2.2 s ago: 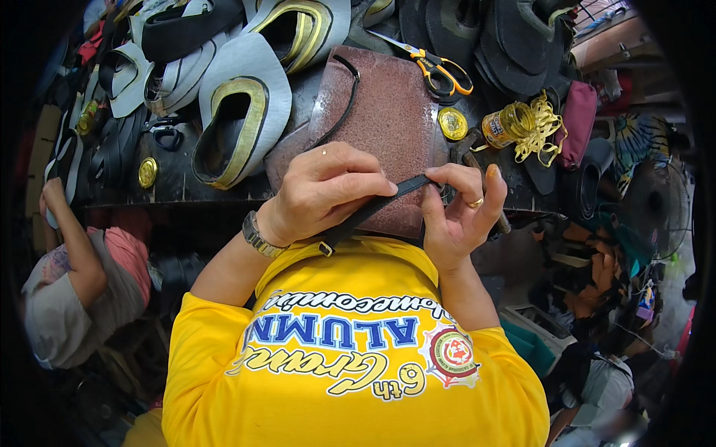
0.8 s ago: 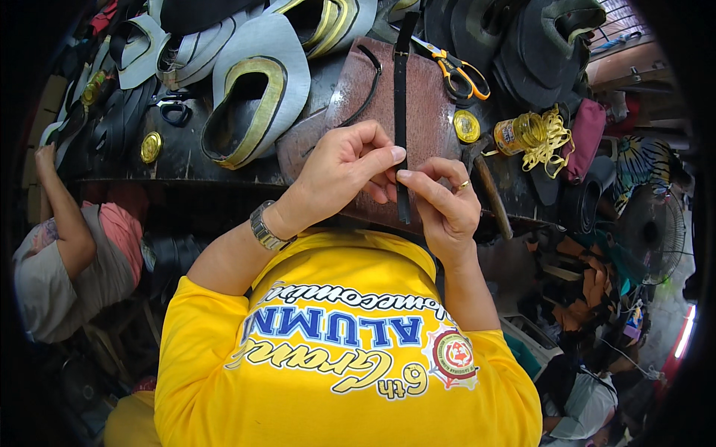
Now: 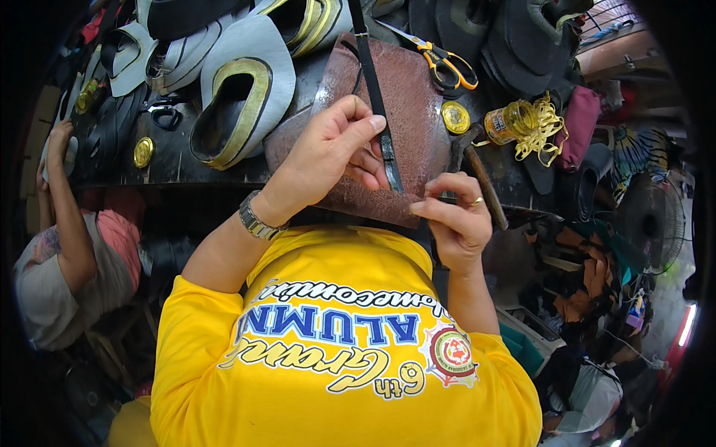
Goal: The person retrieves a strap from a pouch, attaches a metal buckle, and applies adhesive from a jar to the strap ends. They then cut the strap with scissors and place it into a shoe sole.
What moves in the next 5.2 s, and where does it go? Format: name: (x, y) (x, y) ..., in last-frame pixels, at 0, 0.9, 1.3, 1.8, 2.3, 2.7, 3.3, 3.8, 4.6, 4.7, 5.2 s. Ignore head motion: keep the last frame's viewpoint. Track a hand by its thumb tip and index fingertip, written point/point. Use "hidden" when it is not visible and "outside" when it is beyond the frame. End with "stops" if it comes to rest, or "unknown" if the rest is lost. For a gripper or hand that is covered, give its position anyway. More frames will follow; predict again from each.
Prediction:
black strap with buckle: (371, 84) (400, 105) (401, 115) (413, 97) (415, 101) (422, 87) (419, 159) stops
glass jar of adhesive: (509, 123) (509, 123) (509, 123) (509, 123) (509, 123) (514, 121) (447, 114) (449, 151) (450, 159) (450, 154) (411, 108)
left hand: (380, 121)/(374, 132) (397, 148)/(392, 153) (399, 162)/(391, 168) (407, 139)/(397, 144) (405, 125)/(393, 118) (420, 131)/(417, 107) (434, 123)/(468, 76) (412, 123)/(469, 113) (421, 140)/(474, 131) (411, 126)/(469, 113) (391, 122)/(414, 71)
right hand: (423, 210)/(417, 203) (527, 157)/(517, 125) (536, 169)/(539, 151) (529, 156)/(519, 124) (541, 135)/(550, 106) (503, 125)/(550, 89) (463, 179)/(516, 143) (422, 195)/(427, 161) (396, 208)/(402, 152) (401, 207)/(408, 154) (455, 200)/(463, 154)

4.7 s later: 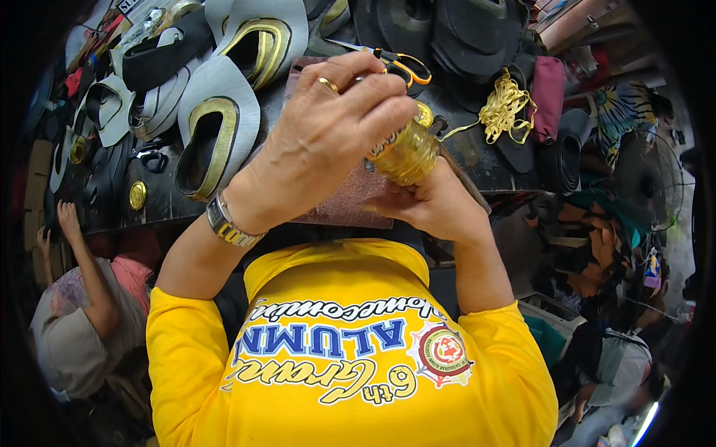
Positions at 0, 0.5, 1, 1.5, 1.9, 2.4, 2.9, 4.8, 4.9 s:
black strap with buckle: (369, 164) (369, 164) (369, 164) (368, 105) (372, 104) (375, 105) (369, 111) (259, 149) (259, 149)
glass jar of adhesive: (399, 149) (361, 114) (417, 132) (483, 104) (477, 104) stops
left hand: (361, 130)/(407, 105) (347, 131)/(354, 80) (420, 164)/(412, 101) (370, 126)/(368, 97) (371, 130)/(370, 88) (369, 129)/(366, 97) (372, 127)/(363, 87) (307, 163)/(304, 155) (307, 163)/(305, 156)
right hand: (370, 209)/(369, 159) (424, 193)/(418, 147) (417, 155)/(518, 97) (481, 100)/(535, 71) (480, 105)/(544, 87) (410, 115)/(458, 70) (374, 59)/(393, 8) (366, 184)/(331, 168) (366, 185)/(331, 167)

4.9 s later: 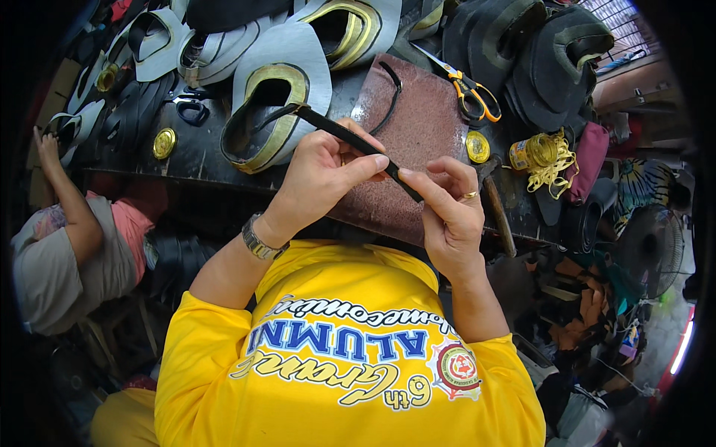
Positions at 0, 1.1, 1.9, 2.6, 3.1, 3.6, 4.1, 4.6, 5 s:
black strap with buckle: (341, 134) (356, 133) (356, 136) (360, 130) (349, 121) (361, 130) (372, 134) (378, 135) (433, 121)
left hand: (380, 163)/(378, 154) (387, 166)/(383, 163) (381, 154)/(387, 156) (383, 149)/(385, 149) (375, 140)/(377, 141) (388, 157)/(387, 154) (395, 160)/(394, 160) (397, 157)/(392, 157) (431, 140)/(415, 138)
right hand: (426, 199)/(405, 175) (414, 203)/(397, 190) (420, 217)/(409, 208) (427, 206)/(416, 194) (435, 224)/(422, 221) (430, 206)/(412, 195) (430, 198)/(400, 187) (431, 205)/(404, 191) (478, 151)/(521, 108)

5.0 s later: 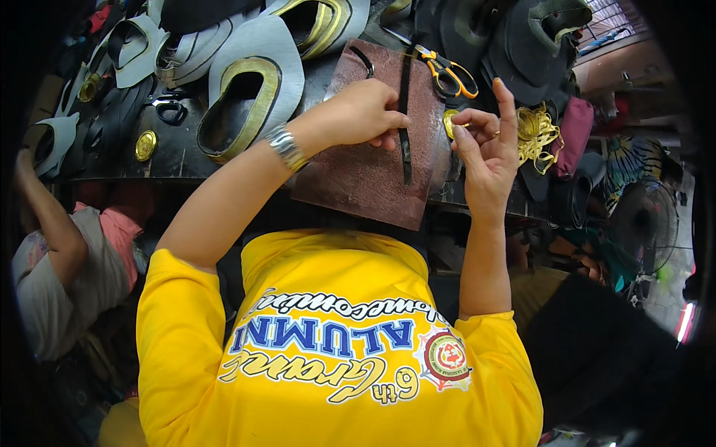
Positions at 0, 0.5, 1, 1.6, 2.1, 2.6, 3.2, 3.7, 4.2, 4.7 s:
black strap with buckle: (368, 69) (368, 69) (368, 69) (376, 105) (356, 110) (310, 200) (313, 207) (290, 182) (314, 205) (295, 178)
left hand: (407, 124)/(391, 124) (333, 100)/(325, 97) (309, 121)/(312, 113) (335, 116)/(350, 118) (354, 144)/(360, 148) (325, 197)/(326, 176) (334, 192)/(327, 176) (324, 165)/(315, 151) (334, 186)/(331, 171) (315, 167)/(309, 155)
right hand: (455, 131)/(496, 84) (444, 151)/(483, 104) (392, 83)/(410, 21) (365, 50)/outside (364, 55)/outside (425, 140)/(500, 80) (393, 169)/(402, 127) (391, 174)/(425, 106) (386, 166)/(409, 94) (489, 175)/(511, 143)

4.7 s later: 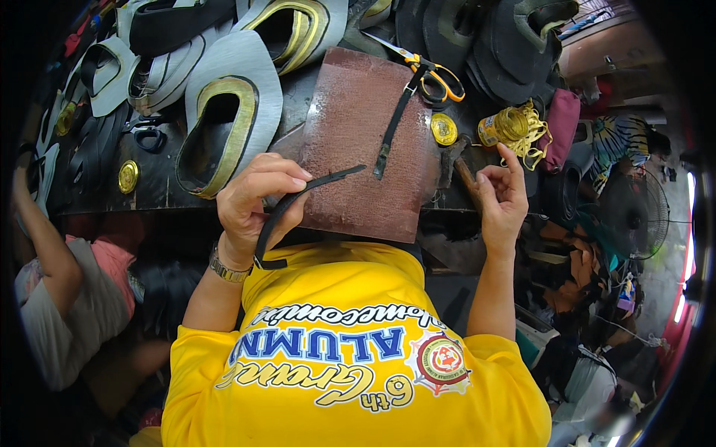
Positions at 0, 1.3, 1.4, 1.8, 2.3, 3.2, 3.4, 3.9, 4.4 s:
black strap with buckle: (285, 202) (300, 209) (291, 209) (300, 202) stops
orange and black scissors: (420, 65) (474, 70) (473, 96) (410, 197) (391, 196) stops
right hand: (480, 178)/(500, 145) (496, 113)/(502, 70) (487, 144)/(504, 92) (445, 235)/(447, 170) (428, 231)/(425, 173) (432, 233)/(428, 178) (431, 231)/(421, 182) stops

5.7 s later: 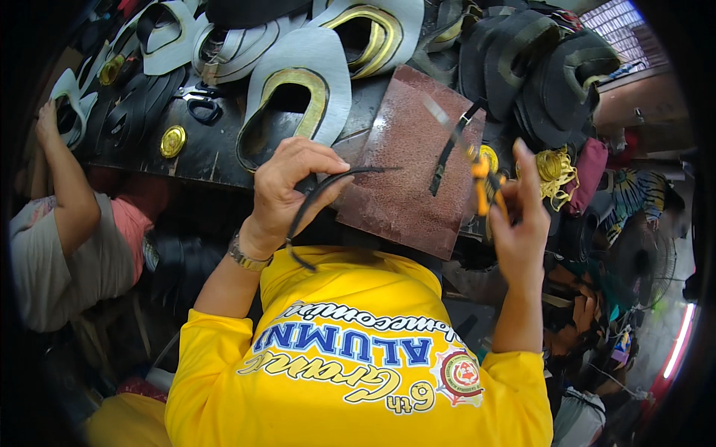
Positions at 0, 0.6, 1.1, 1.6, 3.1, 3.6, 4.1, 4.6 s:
black strap with buckle: (453, 139) (453, 139) (453, 139) (453, 139) (439, 105) (445, 114) (443, 136) (430, 129)
black strap with buckle: (319, 190) (332, 144) (341, 144) (337, 122) (421, 109) (436, 108) (431, 125) (440, 117)
gold jar lid: (488, 159) (488, 159) (488, 159) (488, 159) hidden (491, 162) (486, 155) (554, 162)
orange and black scissors: (480, 168) (471, 55) (467, 64) stops
left hand: (341, 176)/(340, 167) (358, 156)/(359, 158) (371, 160)/(368, 160) (369, 147)/(364, 142) (431, 138)/(416, 141) (440, 136)/(423, 139) (427, 144)/(417, 132) (444, 131)/(441, 100)
right hand: (494, 210)/(512, 148) (488, 72)/(482, 28) (473, 116)/(464, 84) (492, 143)/(515, 109) (453, 84)/(490, 43) (495, 175)/(519, 133) (479, 165)/(496, 120) (546, 165)/(573, 132)

